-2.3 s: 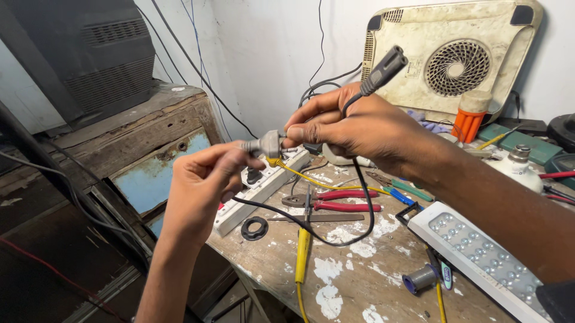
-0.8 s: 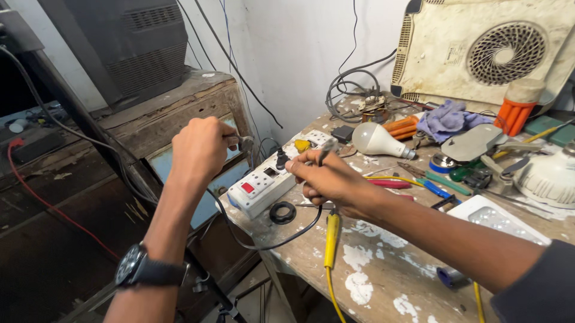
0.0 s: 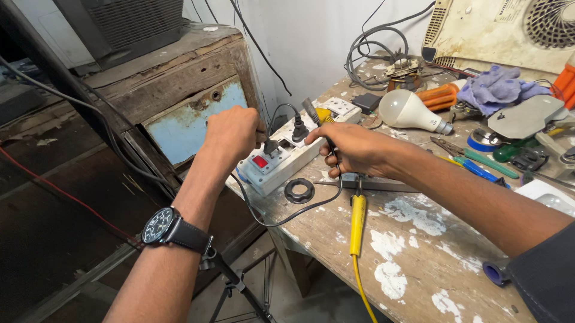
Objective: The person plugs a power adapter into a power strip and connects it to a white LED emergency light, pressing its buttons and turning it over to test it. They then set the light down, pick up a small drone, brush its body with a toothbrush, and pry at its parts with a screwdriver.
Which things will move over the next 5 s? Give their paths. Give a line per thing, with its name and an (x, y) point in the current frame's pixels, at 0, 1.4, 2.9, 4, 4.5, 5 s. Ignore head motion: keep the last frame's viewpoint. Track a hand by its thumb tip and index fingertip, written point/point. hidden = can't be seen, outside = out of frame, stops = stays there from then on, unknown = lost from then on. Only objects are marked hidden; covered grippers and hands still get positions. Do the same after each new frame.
black power cord with grey plugs: (279, 223) (287, 223) (273, 202) (277, 174) stops
white LED emergency light: (548, 197) (548, 197) (548, 197) outside outside outside
left hand: (257, 141)/(260, 136) (265, 141)/(266, 139) (474, 225)/(456, 224) (489, 233)/(468, 234) (489, 229)/(462, 236) (493, 225)/(463, 230)
right hand: (316, 132)/(309, 145) (330, 124)/(318, 138) (561, 255)/(565, 195) (557, 267)/(537, 201) (559, 270)/(539, 199) (561, 270)/(541, 197)

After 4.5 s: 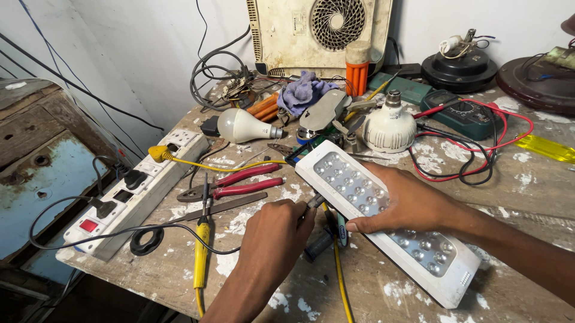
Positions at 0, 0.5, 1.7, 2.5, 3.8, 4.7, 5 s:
black power cord with grey plugs: (90, 240) (86, 239) (82, 233) (91, 230) (83, 232) (82, 228) (89, 226)
white LED emergency light: (385, 215) (384, 217) (373, 198) (382, 196) (381, 199) (382, 199) (388, 201)
left hand: (312, 214)/(300, 225) (312, 210)/(298, 221) (300, 189)/(298, 167) (307, 183)/(308, 157) (322, 190)/(316, 164) (313, 189)/(319, 159) (324, 184)/(329, 154)
right hand: (352, 231)/(340, 176) (351, 231)/(338, 175) (364, 176)/(351, 150) (373, 171)/(359, 155) (421, 148)/(363, 153) (415, 142)/(356, 157) (426, 130)/(365, 146)

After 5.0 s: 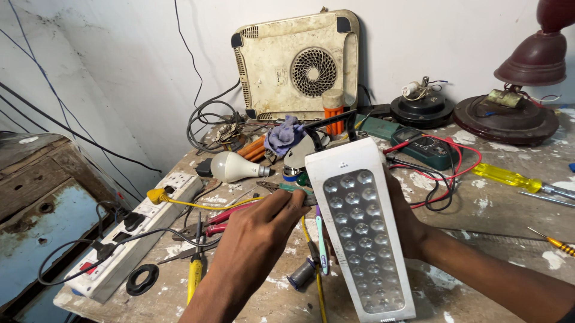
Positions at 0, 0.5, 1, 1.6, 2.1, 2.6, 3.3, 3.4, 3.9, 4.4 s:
black power cord with grey plugs: (94, 266) (93, 267) (91, 267) (90, 269) (89, 270) (92, 267) (91, 270) (92, 269) (86, 277) (99, 279)
white LED emergency light: (361, 231) (357, 231) (354, 232) (352, 231) (361, 229) (360, 226) (358, 221) (360, 222) (373, 212) (371, 219)
left hand: (298, 220)/(301, 193) (294, 216)/(299, 195) (295, 217)/(297, 194) (294, 221)/(292, 199) (295, 218)/(300, 192) (295, 219)/(300, 195) (302, 209)/(295, 189) (303, 210)/(295, 189) (277, 220)/(273, 211) (304, 198)/(301, 227)
right hand: (387, 167)/(340, 183) (386, 172)/(336, 189) (387, 175)/(336, 188) (374, 178)/(334, 192) (379, 171)/(335, 188) (377, 169)/(333, 188) (384, 158)/(333, 173) (386, 157)/(335, 173) (408, 156)/(342, 179) (404, 164)/(340, 191)

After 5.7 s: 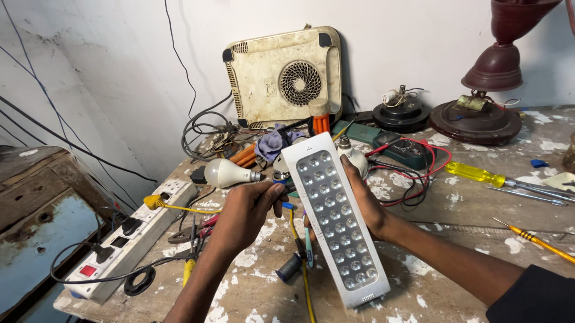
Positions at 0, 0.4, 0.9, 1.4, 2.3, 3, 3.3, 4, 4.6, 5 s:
black power cord with grey plugs: (103, 280) (104, 278) (104, 279) (100, 282) (96, 287) (95, 289) (95, 285) (98, 286) (102, 282) (101, 282)
white LED emergency light: (336, 218) (340, 224) (337, 228) (333, 232) (332, 204) (333, 197) (332, 201) stops
left hand: (281, 187)/(279, 207) (285, 189)/(275, 213) (285, 190)/(275, 216) (279, 195)/(274, 219) (278, 198)/(279, 212) (279, 197)/(282, 196) (280, 197)/(282, 196) (282, 204)/(284, 201) (275, 190)/(284, 192) (277, 190)/(284, 194)
right hand: (346, 158)/(303, 187) (349, 163)/(310, 180) (348, 166)/(306, 189) (341, 168)/(298, 202) (323, 149)/(297, 173) (323, 148)/(306, 169) (330, 147)/(304, 157) (324, 146)/(301, 174) (325, 137)/(295, 160) (332, 136)/(300, 157)

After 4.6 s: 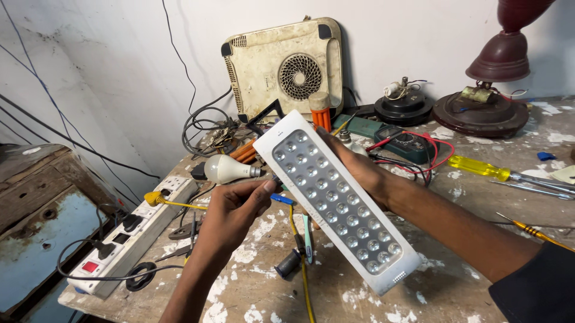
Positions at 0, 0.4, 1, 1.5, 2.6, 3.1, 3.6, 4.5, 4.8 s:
black power cord with grey plugs: (101, 279) (100, 279) (95, 278) (89, 291) (90, 292) (91, 320) (106, 312) (108, 304) (105, 304)
white LED emergency light: (336, 201) (337, 198) (337, 196) (337, 201) (353, 185) (357, 221) (362, 223) (385, 237) (381, 238)
left hand: (273, 185)/(283, 187) (276, 185)/(283, 189) (285, 189)/(277, 173) (289, 191)/(275, 183) (264, 186)/(254, 178) (268, 227)/(262, 227) (277, 251)/(273, 243) (278, 265)/(273, 262) (276, 263)/(268, 248)
right hand: (324, 131)/(295, 155) (331, 130)/(299, 152) (331, 131)/(300, 155) (331, 134)/(301, 154) (348, 113)/(310, 155) (328, 156)/(310, 191) (326, 189)/(337, 208) (344, 203)/(367, 205) (336, 208)/(356, 195)

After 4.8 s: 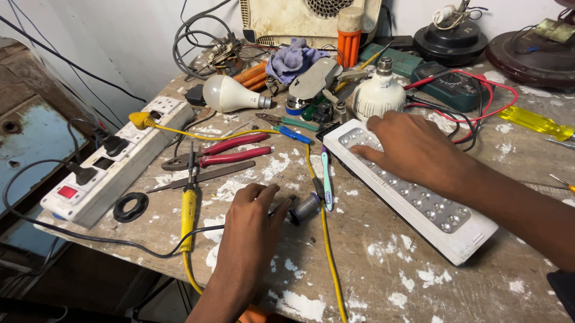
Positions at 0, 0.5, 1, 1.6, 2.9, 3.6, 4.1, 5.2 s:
black power cord with grey plugs: (85, 238) (89, 246) (130, 281) (84, 249) (84, 249) (80, 224) (56, 214) (55, 212)
white LED emergency light: (410, 188) (403, 180) (403, 180) (403, 180) (403, 180) (404, 185) (320, 169) (268, 159)
left hand: (286, 205)/(277, 188) (312, 218)/(307, 194) (155, 200)/(144, 181) (84, 150)/(61, 136) (245, 208)/(236, 196) (277, 224)/(272, 219) (257, 182)/(251, 173) (247, 187)/(239, 180)
right hand: (358, 151)/(382, 138) (326, 224)/(318, 192) (247, 220)/(238, 212) (163, 171)/(132, 173) (270, 148)/(271, 130) (382, 200)/(363, 130) (321, 199)/(286, 127) (289, 187)/(243, 143)

